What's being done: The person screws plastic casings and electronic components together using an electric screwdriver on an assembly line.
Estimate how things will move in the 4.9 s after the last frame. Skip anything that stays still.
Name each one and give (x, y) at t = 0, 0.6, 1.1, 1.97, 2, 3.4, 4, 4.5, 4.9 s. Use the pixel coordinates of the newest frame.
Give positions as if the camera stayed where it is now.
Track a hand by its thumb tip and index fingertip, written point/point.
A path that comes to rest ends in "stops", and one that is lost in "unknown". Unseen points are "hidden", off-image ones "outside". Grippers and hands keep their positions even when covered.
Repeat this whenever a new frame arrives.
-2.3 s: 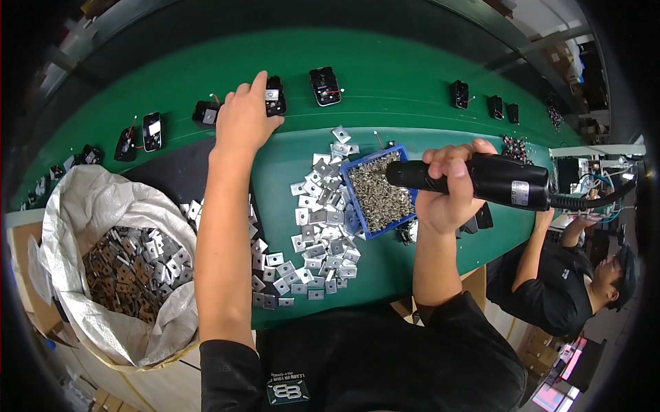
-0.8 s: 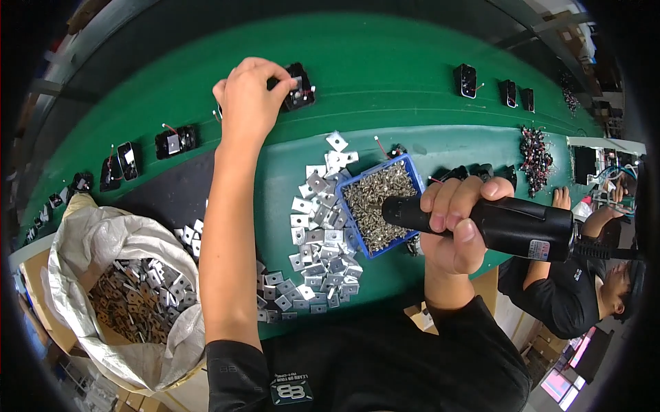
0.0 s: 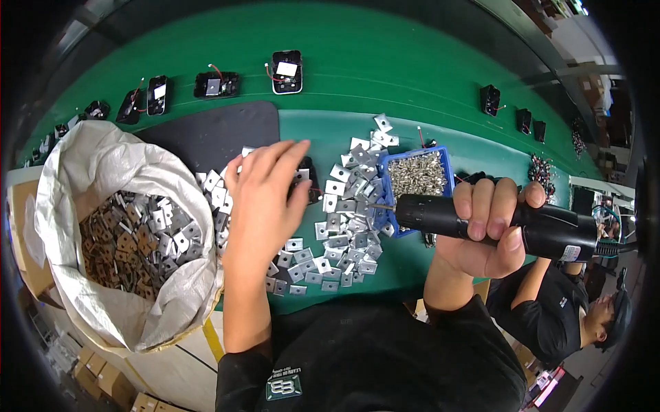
black electric screwdriver: (497, 222) (478, 254) (460, 242) (444, 226) (441, 226) (376, 184) (455, 209) (512, 205) (503, 191)
black plastic casing with wires: (306, 180) (296, 177) (296, 177) (296, 177) (296, 177) (302, 182) (306, 173) (306, 67) (291, 63)
square metal plate with hole: (302, 175) (298, 176) (298, 176) (298, 176) (298, 176) hidden (307, 166) (304, 65) (291, 60)
left hand: (305, 187)/(307, 152) (342, 232)/(348, 215) (336, 226)/(337, 207) (328, 216)/(323, 207) (327, 217)/(323, 204) (312, 206)/(303, 157) (312, 194)/(304, 145) (294, 97)/(294, 45) (326, 189)/(321, 166)
right hand: (514, 244)/(541, 190) (492, 288)/(531, 227) (473, 284)/(513, 221) (464, 268)/(496, 198) (463, 268)/(495, 198) (340, 188)/(386, 159) (457, 217)/(496, 164) (497, 190)/(525, 167) (483, 172)/(510, 153)

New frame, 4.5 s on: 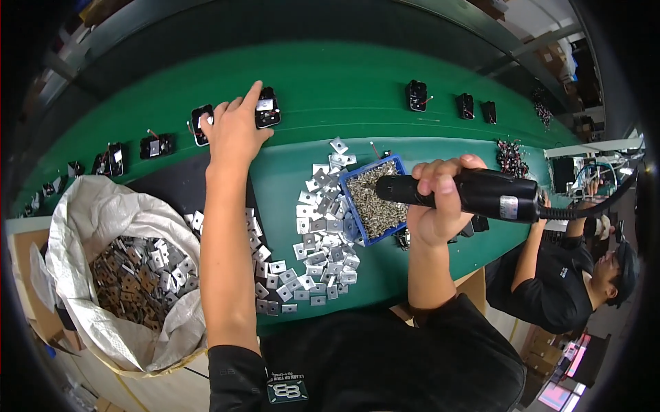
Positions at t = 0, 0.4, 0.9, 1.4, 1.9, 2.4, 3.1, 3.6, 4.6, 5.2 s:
black electric screwdriver: (461, 192) (451, 181) (469, 198) (483, 207) (478, 218) (479, 209) (497, 205) (471, 236) (487, 244) (465, 249)
black plastic casing with wires: (266, 107) (206, 117) stops
black plastic casing with wires: (417, 96) (417, 96) (417, 96) (417, 96) (417, 96) (409, 91) (282, 213) (276, 214) stops
square metal plate with hole: (264, 105) (207, 114) stops
square metal plate with hole: hidden hidden (303, 215) (379, 111) hidden hidden hidden hidden (278, 214) (278, 214)
left hand: (261, 135)/(253, 89) (298, 212)/(291, 193) (303, 220)/(297, 211) (371, 119)/(362, 111) (401, 99)/(397, 96) (394, 94)/(398, 84) (272, 204)/(270, 190) (348, 241)/(342, 214) (368, 232)/(365, 225) (351, 240)/(348, 232)
right hand: (442, 182)/(467, 154) (426, 169)/(452, 146) (426, 195)/(458, 168) (447, 216)/(471, 188) (438, 243)/(459, 204) (439, 228)/(449, 193) (490, 217)/(502, 176) (490, 258)/(510, 203) (506, 271)/(527, 224) (489, 271)/(510, 219)

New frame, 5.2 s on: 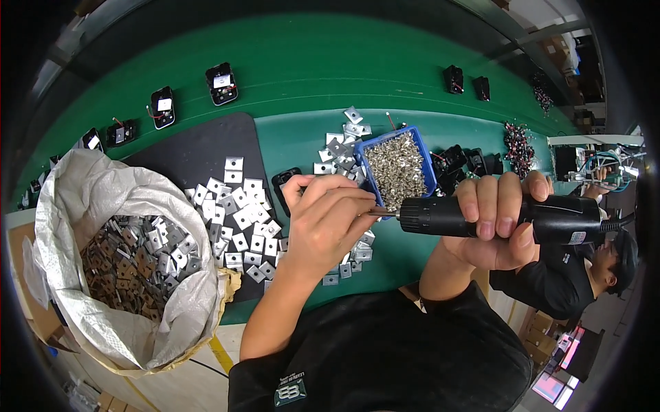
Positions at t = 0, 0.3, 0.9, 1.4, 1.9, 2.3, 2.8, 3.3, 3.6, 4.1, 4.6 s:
black electric screwdriver: (501, 217) (493, 216) (479, 231) (396, 186) (380, 181) (378, 195) (490, 195) (480, 175) (497, 173) (520, 143) (482, 143)
black plastic casing with wires: (288, 187) (288, 187) (288, 187) (299, 190) (298, 190) (301, 191) (277, 87) (248, 90) stops
square metal plate with hole: (290, 186) (290, 186) (290, 186) (297, 185) (297, 185) (298, 184) (275, 84) (250, 88) stops
square metal plate with hole: hidden hidden hidden hidden hidden hidden hidden hidden (314, 255) (312, 221) (373, 89)
left hand: (370, 214)/(368, 205) (364, 215)/(360, 208) (353, 227)/(343, 210) (307, 216)/(287, 167) (310, 214)/(289, 166) (310, 212)/(292, 166) (281, 109)/(259, 61) (321, 273)/(307, 255) (315, 265)/(307, 257) (306, 230)/(303, 222) (362, 90)/(354, 89)
right hand: (525, 240)/(543, 187) (523, 232)/(538, 182) (503, 241)/(521, 180) (369, 181)/(397, 135) (342, 178)/(372, 147) (324, 192)/(359, 162) (491, 189)/(515, 157) (463, 163)/(485, 137) (489, 164)/(505, 134) (503, 142)/(507, 107) (452, 185)/(445, 139)

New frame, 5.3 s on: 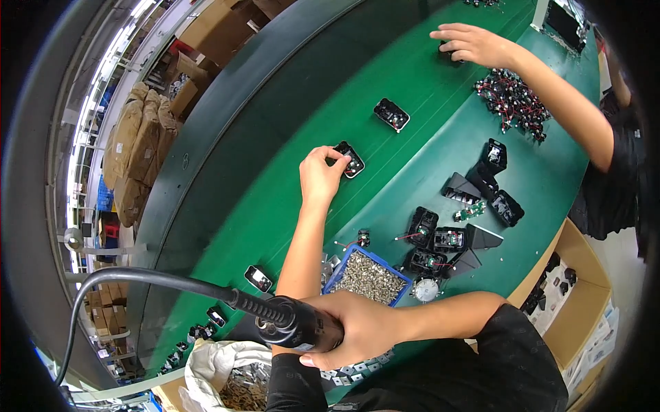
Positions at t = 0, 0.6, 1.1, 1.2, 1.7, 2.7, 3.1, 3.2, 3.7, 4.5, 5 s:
black electric screwdriver: (296, 325) (342, 275) (323, 352) (319, 360) (313, 366) (280, 346) (280, 346) (281, 349) (281, 352) (305, 345) (238, 390)
black plastic casing with wires: (349, 160) (281, 298) (298, 330) (298, 330) (298, 330) (307, 324) (306, 326) (307, 326) (309, 324) (281, 275) (267, 242)
square metal plate with hole: (346, 158) (322, 251) (301, 327) (301, 327) (301, 327) (309, 320) (309, 320) (309, 320) (310, 320) (279, 271) (267, 239)
left hand: (348, 159)/(340, 156) (282, 287)/(273, 280) (340, 341)/(321, 327) (349, 343)/(332, 331) (344, 344)/(334, 338) (331, 332)/(296, 312) (328, 330)/(297, 311) (329, 330)/(297, 312) (333, 328)/(298, 312) (297, 290)/(262, 269) (345, 246)/(320, 222)
right hand: (309, 364)/(285, 334) (322, 328)/(305, 294) (329, 366)/(299, 321) (327, 376)/(293, 334) (318, 385)/(286, 350) (278, 349)/(268, 324) (280, 346)/(273, 329) (284, 348)/(275, 337) (282, 352)/(267, 336) (277, 347)/(257, 294) outside/(245, 391)

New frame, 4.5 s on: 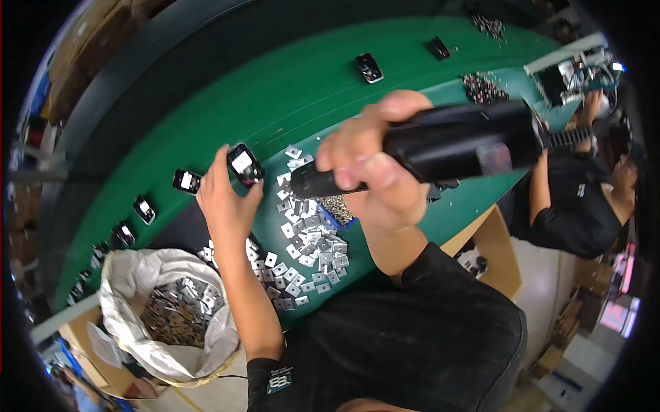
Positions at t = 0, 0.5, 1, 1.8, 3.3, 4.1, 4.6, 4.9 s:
black electric screwdriver: (428, 149) (250, 267) (311, 285) (378, 146) (389, 154) (386, 153) stops
black plastic casing with wires: (244, 165) (223, 137) stops
black plastic casing with wires: hidden (394, 183) (387, 166) hidden hidden (258, 233) stops
square metal plate with hole: (241, 162) (223, 135) stops
square metal plate with hole: hidden hidden hidden hidden hidden (259, 247) (261, 234) (259, 232)
left hand: (257, 186)/(228, 152) (329, 146)/(313, 116) (367, 151)/(362, 149) (293, 237)/(282, 226) (295, 255)/(283, 244) (257, 257)/(251, 250) (260, 245)/(253, 244) (257, 242)/(250, 238)
right hand: (358, 171)/(369, 95) (292, 326)/(255, 274) (397, 364)/(310, 315) (341, 150)/(352, 119) (361, 161)/(365, 122) (362, 161)/(365, 122) (351, 166)/(358, 127) (356, 165)/(362, 126)

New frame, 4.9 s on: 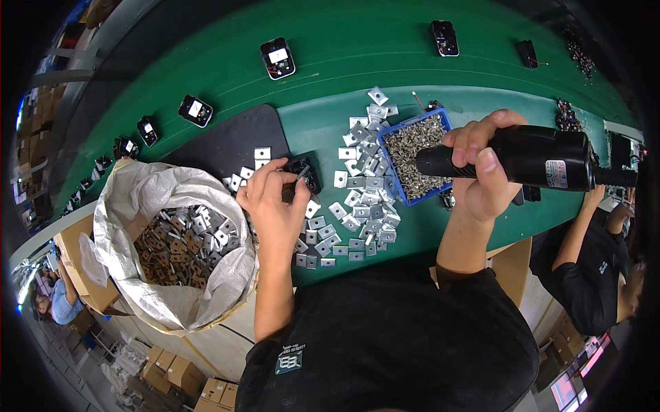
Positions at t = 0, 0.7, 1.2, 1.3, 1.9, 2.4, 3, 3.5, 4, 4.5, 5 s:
black electric screwdriver: (507, 159) (518, 179) (528, 233) (528, 244) (469, 282) (444, 287) (429, 247) (384, 182) (372, 185) (371, 189) (382, 180)
black plastic casing with wires: (303, 174) (313, 177) (314, 177) (314, 177) (314, 177) (314, 177) (314, 177) (320, 178) (320, 177) (323, 176) (326, 172)
square metal plate with hole: (303, 172) (314, 171) (314, 173) (314, 173) (314, 173) (314, 173) (316, 172) (318, 171) (319, 169) hidden hidden
left hand: (299, 184)/(292, 178) (320, 178)/(309, 157) (377, 199)/(383, 187) (374, 212)/(379, 200) (342, 251)/(344, 241) (333, 254)/(333, 247) (339, 222)/(307, 167) (333, 196)/(314, 155) (333, 196)/(316, 154) (336, 197)/(320, 153) (339, 188)/(321, 148)
right hand: (480, 155)/(494, 111) (510, 183)/(525, 126) (547, 278)/(579, 210) (550, 297)/(583, 234) (513, 337)/(546, 279) (487, 346)/(524, 289) (430, 282)/(463, 216) (346, 175)/(372, 141) (334, 179)/(359, 146) (329, 180)/(352, 158) (322, 179)/(339, 144)

